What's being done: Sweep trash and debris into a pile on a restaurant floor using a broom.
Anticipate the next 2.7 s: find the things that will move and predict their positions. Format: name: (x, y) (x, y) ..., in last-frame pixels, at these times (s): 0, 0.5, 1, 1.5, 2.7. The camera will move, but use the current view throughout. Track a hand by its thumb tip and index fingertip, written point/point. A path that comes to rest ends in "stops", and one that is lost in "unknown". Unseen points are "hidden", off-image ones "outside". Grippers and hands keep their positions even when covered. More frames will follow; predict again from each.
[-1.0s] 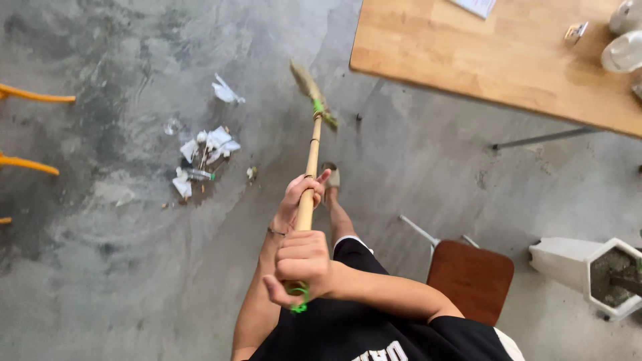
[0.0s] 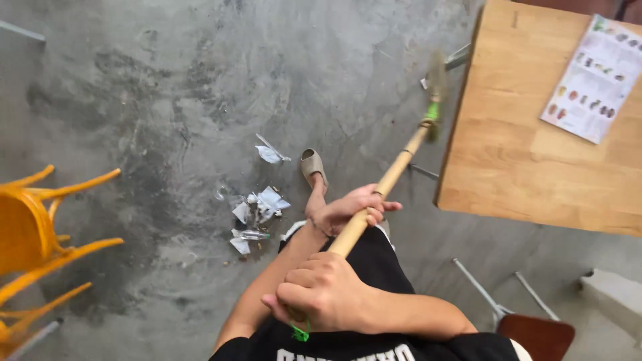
straw broom with bamboo handle: (403, 160) (405, 94) (342, 95) (351, 126) outside
small white square scrap: (424, 83) (424, 83) (379, 29) (372, 27) hidden
left hand: (382, 199)/(384, 194) (398, 118)/(417, 109) (340, 145)/(348, 144) (344, 166)/(355, 169) outside
right hand: (272, 300)/(304, 304) (309, 109)/(320, 114) (257, 162)/(289, 161) (280, 275)/(310, 264) outside

